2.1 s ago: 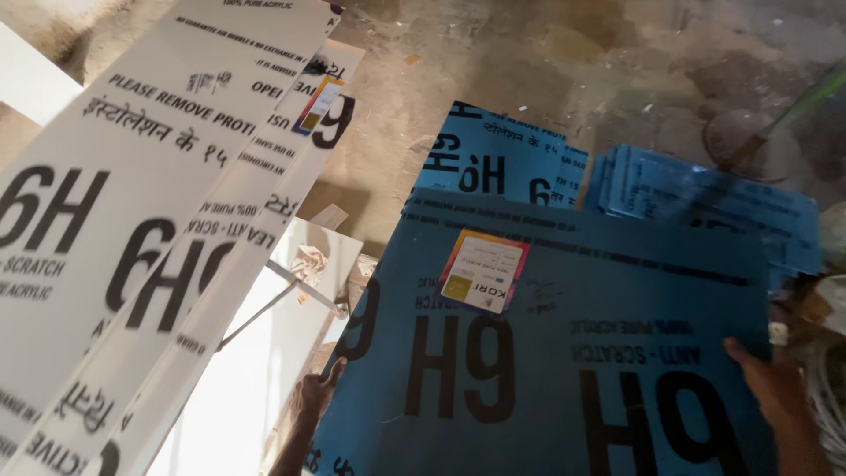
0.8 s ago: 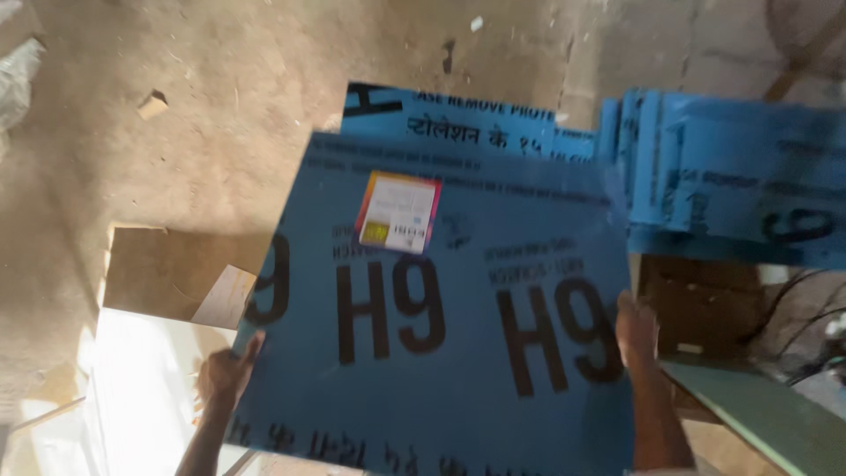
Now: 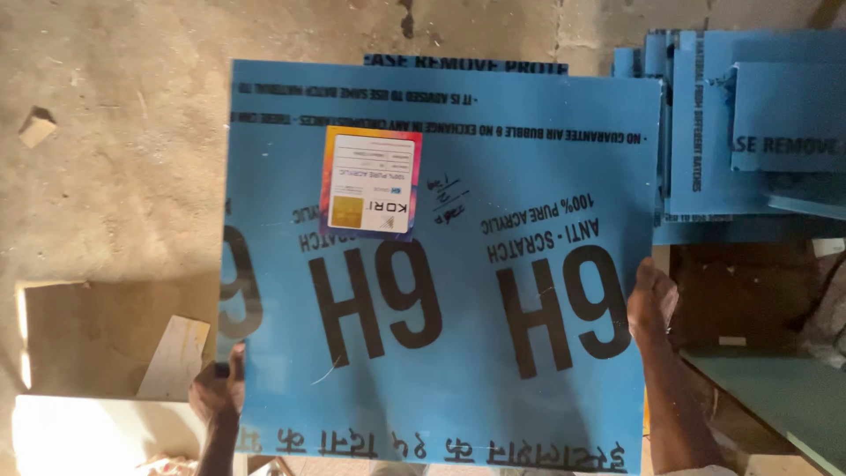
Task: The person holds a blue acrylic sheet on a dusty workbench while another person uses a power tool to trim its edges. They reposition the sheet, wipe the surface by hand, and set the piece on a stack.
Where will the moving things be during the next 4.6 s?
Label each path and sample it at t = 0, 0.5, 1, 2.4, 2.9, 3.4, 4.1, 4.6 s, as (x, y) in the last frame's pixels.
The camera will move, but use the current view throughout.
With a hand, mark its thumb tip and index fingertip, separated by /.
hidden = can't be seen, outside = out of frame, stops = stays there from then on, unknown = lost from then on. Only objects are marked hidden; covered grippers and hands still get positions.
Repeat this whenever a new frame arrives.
large blue acrylic sheet with label: (440, 260) (441, 259) (436, 262) (433, 266) (439, 257) (446, 258) (443, 280) (443, 280)
left hand: (245, 347)/(233, 373) (244, 347)/(226, 370) (240, 407)/(215, 419) (437, 464)/(433, 456) (452, 452)/(444, 445) (441, 449)/(429, 448) (532, 364)/(505, 312) (492, 307)/(481, 284)
right hand: (646, 264)/(639, 294) (639, 259)/(640, 277) (610, 323)/(662, 315) (433, 115)/(451, 92) (431, 99)/(444, 77) unknown

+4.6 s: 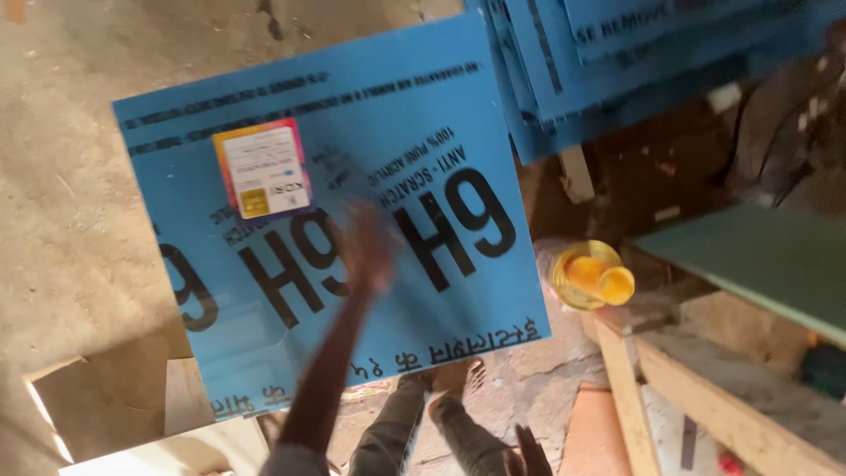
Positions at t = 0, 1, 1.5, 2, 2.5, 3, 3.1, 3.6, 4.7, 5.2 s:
left hand: (391, 246)/(379, 230) (529, 287)/(529, 269) (286, 295)/(250, 280) (332, 385)/(308, 358) (415, 394)/(404, 357) (475, 468)/(496, 448) outside/(508, 474) outside outside outside
right hand: (501, 439)/(517, 411) (460, 349)/(468, 321) (487, 329)/(496, 301) (350, 386)/(351, 358) (485, 449)/(491, 430) outside outside outside outside outside

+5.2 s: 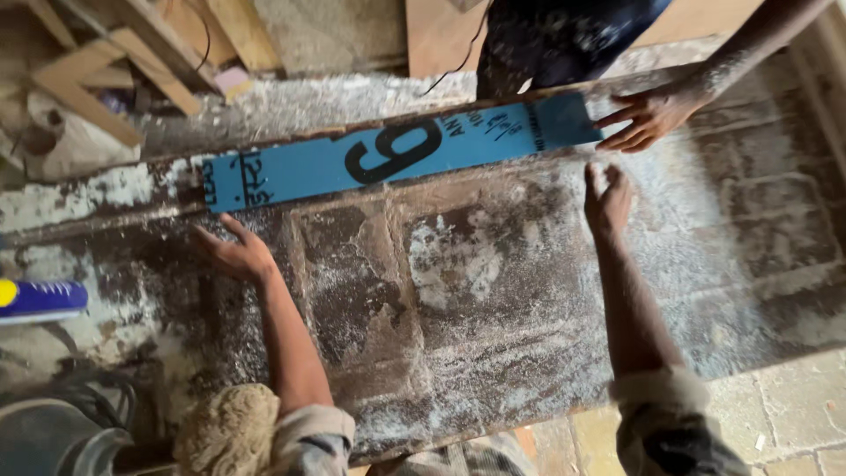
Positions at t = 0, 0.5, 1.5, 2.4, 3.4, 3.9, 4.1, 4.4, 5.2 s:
left hand: (223, 217)/(193, 227) (215, 188)/(184, 197) (215, 189)/(215, 198) (202, 193)/(217, 208) (201, 195)/(211, 201) (208, 204)/(196, 200) (212, 205)/(195, 200) (211, 205)/(199, 199) (213, 206)/(203, 203)
right hand: (588, 171)/(613, 169) (586, 130)/(611, 136) (597, 134)/(623, 132) (612, 135)/(638, 122) (604, 146)/(600, 140) (552, 155)/(528, 144) (542, 158)/(514, 147) (593, 130)/(568, 119) (592, 125)/(571, 114)

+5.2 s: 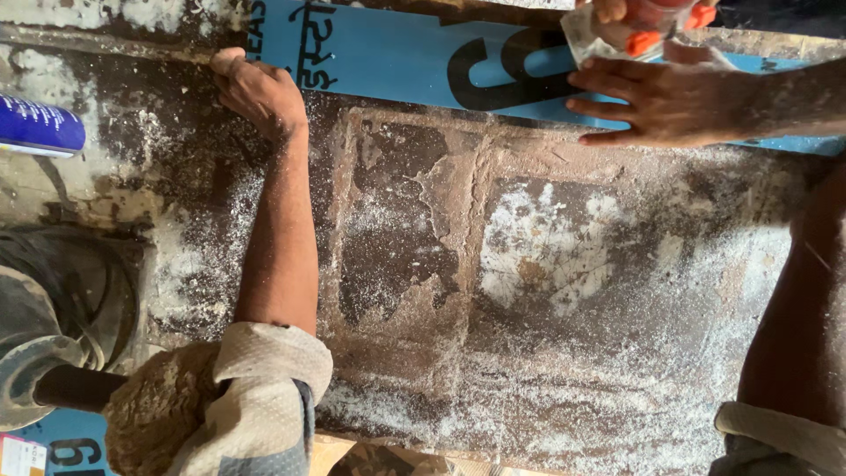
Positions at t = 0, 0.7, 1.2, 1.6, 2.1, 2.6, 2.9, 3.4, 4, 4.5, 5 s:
narrow blue acrylic strip: (535, 74) (532, 73) (531, 72) (532, 79) (528, 76) (529, 71) (528, 70) (527, 70) (526, 65) (526, 61) (605, 231)
left hand: (258, 63)/(245, 54) (257, 61)/(250, 57) (257, 64)/(244, 59) (257, 64)/(244, 55) (262, 66)/(239, 54) (257, 64)/(241, 57) (258, 65)/(243, 57) (254, 70)/(234, 58) (242, 60)/(210, 59) (425, 111)/(379, 101) (585, 114)/(518, 77)
right hand: outside/(822, 90) outside/(824, 82) (839, 122)/(811, 96) (832, 110)/(804, 84) (812, 120)/(792, 100) (808, 121)/(791, 103) (802, 127)/(787, 111) (795, 132)/(783, 120) (829, 133)/(818, 123) (816, 199)/(793, 195) (722, 457)/(770, 445)

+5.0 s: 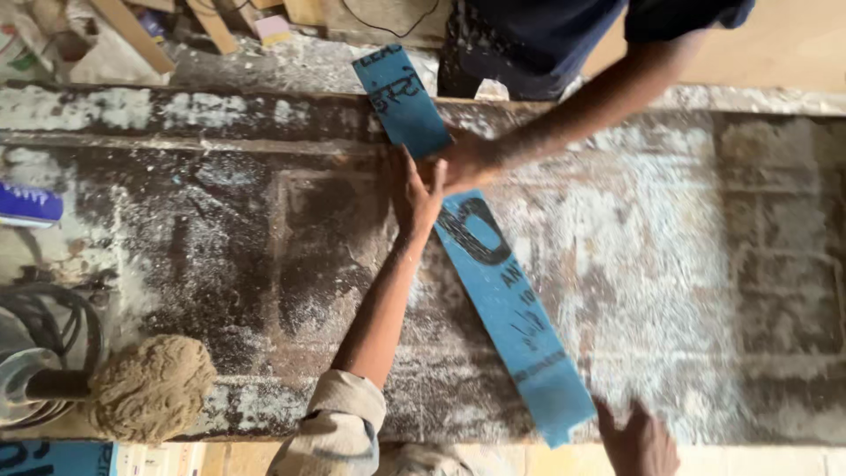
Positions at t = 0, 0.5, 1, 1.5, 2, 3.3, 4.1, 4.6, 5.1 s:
narrow blue acrylic strip: (473, 241) (448, 217) (452, 224) (458, 231) (454, 231) (453, 228) (463, 229) (459, 217) (445, 164)
left hand: (445, 163)/(398, 143) (490, 235)/(436, 199) (503, 239)/(451, 198) (501, 235)/(458, 197) (500, 237)/(461, 198) (499, 237)/(461, 197) (503, 241)/(471, 197) (451, 262)/(466, 203) (290, 155)/(268, 153)
right hand: (586, 402)/(620, 388) (476, 328)/(513, 287) (461, 341)/(509, 285) (461, 342)/(508, 288) (462, 346)/(508, 288) (463, 344)/(508, 288) (461, 341)/(511, 293) (368, 348)/(413, 312) (621, 230)/(665, 241)

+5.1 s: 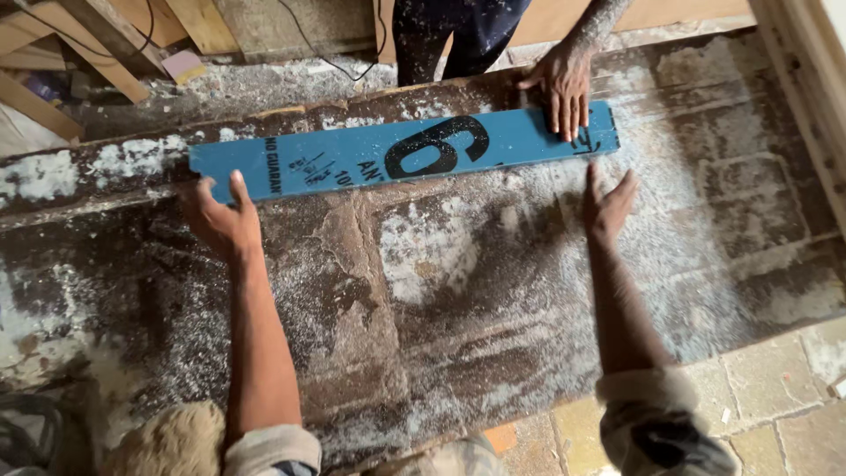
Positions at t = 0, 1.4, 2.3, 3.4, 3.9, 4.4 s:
left hand: (243, 178)/(217, 182) (209, 194)/(190, 179) (205, 193)/(188, 180) (222, 193)/(183, 177) (234, 198)/(185, 179) (233, 194)/(182, 176)
right hand: (587, 172)/(628, 173) (599, 138)/(619, 139) (601, 137)/(624, 138) (600, 135)/(611, 139) (611, 138)/(592, 148) (632, 149)/(611, 133)

